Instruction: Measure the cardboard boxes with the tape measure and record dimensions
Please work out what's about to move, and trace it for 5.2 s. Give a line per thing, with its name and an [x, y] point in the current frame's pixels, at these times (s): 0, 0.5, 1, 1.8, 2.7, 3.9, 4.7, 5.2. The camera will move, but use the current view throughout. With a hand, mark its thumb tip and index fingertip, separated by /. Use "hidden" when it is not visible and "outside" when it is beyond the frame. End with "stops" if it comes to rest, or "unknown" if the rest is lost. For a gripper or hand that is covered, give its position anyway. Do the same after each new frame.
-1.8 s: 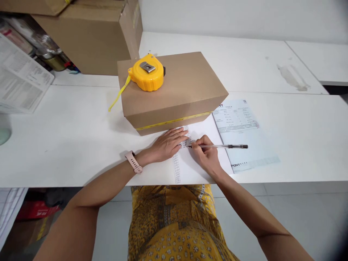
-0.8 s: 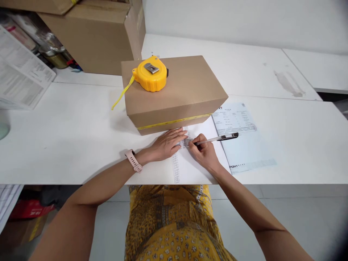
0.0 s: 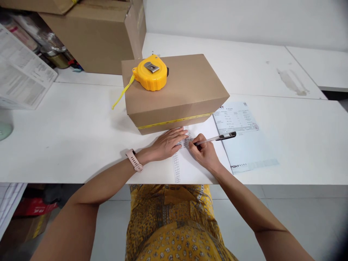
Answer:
yellow tape measure: [152, 74] [152, 74] [152, 74] [152, 74] [153, 71] [135, 127] [92, 83] [93, 81]
clear pen with black cap: [214, 138] [214, 139] [214, 139] [216, 138] [206, 145] stops
left hand: [180, 145]/[188, 138] [180, 145]/[188, 138] [180, 145]/[188, 138] [180, 145]/[188, 138] [167, 84]/[158, 56] [149, 151]/[145, 114] [78, 74]/[95, 72] [85, 73]/[102, 72]
right hand: [188, 143]/[195, 146] [189, 143]/[195, 146] [190, 142]/[196, 146] [193, 140]/[199, 145] [217, 134]/[212, 126] [250, 112]/[248, 120] [203, 70]/[204, 81] [203, 70]/[207, 82]

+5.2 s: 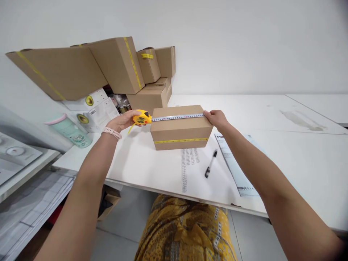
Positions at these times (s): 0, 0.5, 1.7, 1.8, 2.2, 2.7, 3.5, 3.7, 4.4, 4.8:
small cardboard box with yellow tape: [181, 128] [181, 128] [181, 128] [181, 128] [184, 125] [189, 116] [187, 118] [187, 118] [187, 131] [186, 131]
yellow tape measure: [142, 118] [181, 174] [184, 153] [168, 153] [153, 141] [181, 159] [195, 172] [196, 173] [195, 188] [195, 188]
left hand: [144, 114]/[148, 114] [181, 168]/[186, 161] [187, 145]/[187, 144] [175, 151]/[167, 141] [157, 138]/[153, 131] [186, 156]/[184, 145] [204, 176]/[198, 162] [205, 176]/[199, 162] [201, 204]/[195, 174] [200, 202]/[195, 174]
right hand: [203, 112]/[206, 119] [190, 100]/[191, 106] [192, 98]/[188, 97] [209, 97]/[203, 98] [215, 113]/[209, 110] [210, 95]/[205, 100] [203, 103]/[192, 97] [203, 102]/[193, 97] [202, 121]/[203, 113] [232, 124]/[219, 117]

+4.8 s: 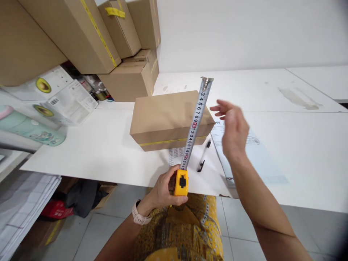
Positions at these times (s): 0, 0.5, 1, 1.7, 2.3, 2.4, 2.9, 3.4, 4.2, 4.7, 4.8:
yellow tape measure: [182, 183] [184, 186] [173, 174] [160, 114] stops
clear pen with black cap: [204, 156] [204, 156] [205, 156] [233, 167] [214, 159] [214, 154] [220, 162] [219, 156] stops
left hand: [186, 199]/[183, 167] [189, 204]/[178, 159] [180, 188]/[154, 150] [178, 160]/[186, 152] [185, 198]/[196, 166] [185, 197]/[196, 167] [187, 197]/[195, 170] stops
right hand: [224, 111]/[209, 102] [224, 133]/[228, 122] [204, 155]/[207, 152] [229, 166]/[226, 158] [200, 153]/[202, 157] [195, 151]/[199, 154] [191, 152]/[196, 156] stops

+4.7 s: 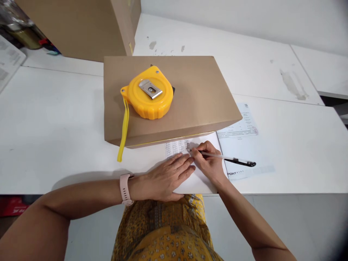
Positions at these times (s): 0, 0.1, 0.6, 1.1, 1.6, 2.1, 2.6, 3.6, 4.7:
clear pen with black cap: [224, 157] [224, 157] [224, 157] [224, 158] [225, 157] [226, 157] [226, 157] [227, 156] [233, 157]
right hand: [193, 149]/[198, 154] [193, 149]/[198, 154] [193, 149]/[199, 155] [194, 149]/[200, 155] [194, 148]/[200, 154] [194, 149]/[200, 154] [194, 149]/[200, 154] [196, 148]/[202, 153] [201, 145]/[206, 152]

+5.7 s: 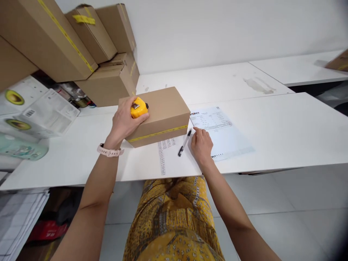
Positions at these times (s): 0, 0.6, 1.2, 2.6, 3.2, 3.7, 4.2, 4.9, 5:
yellow tape measure: [139, 108] [164, 151] [94, 111] [105, 113] [107, 111] [108, 114] [160, 171] [169, 137] [171, 141]
left hand: [148, 113]/[138, 98] [166, 158]/[164, 143] [83, 109]/[94, 112] [97, 105]/[105, 111] [100, 104]/[110, 111] [103, 121]/[111, 111] [147, 181]/[155, 165] [160, 127]/[168, 131] [161, 130]/[169, 134]
right hand: [196, 134]/[193, 129] [181, 140]/[176, 155] [194, 80]/[199, 91] [174, 95]/[173, 101] [174, 94]/[175, 102] unknown

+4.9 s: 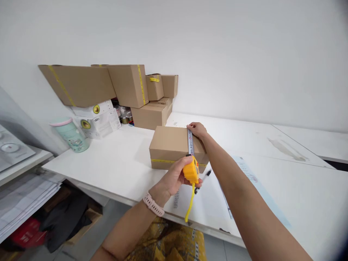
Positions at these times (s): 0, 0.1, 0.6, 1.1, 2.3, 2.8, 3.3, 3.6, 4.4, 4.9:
small cardboard box with yellow tape: [178, 148] [178, 148] [178, 148] [180, 150] [184, 141] [184, 141] [184, 143] [179, 155] [176, 137] [174, 139]
yellow tape measure: [191, 170] [192, 174] [181, 182] [146, 161] [184, 203] [186, 205] [183, 202] [168, 208] [173, 209] [173, 213]
left hand: [194, 159]/[196, 164] [195, 162]/[196, 168] [184, 176]/[182, 170] [150, 157]/[147, 153] [192, 202]/[188, 190] [193, 207]/[189, 191] [187, 210]/[181, 184] [173, 220]/[167, 191] [175, 225]/[176, 196] [175, 230]/[178, 199]
right hand: [188, 127]/[188, 129] [188, 127]/[188, 130] [199, 119]/[195, 123] [208, 140]/[207, 137] [205, 126]/[194, 123] [205, 125]/[194, 123] [202, 128]/[198, 124] [198, 143]/[198, 137] [199, 133]/[194, 133] [219, 143]/[202, 148]

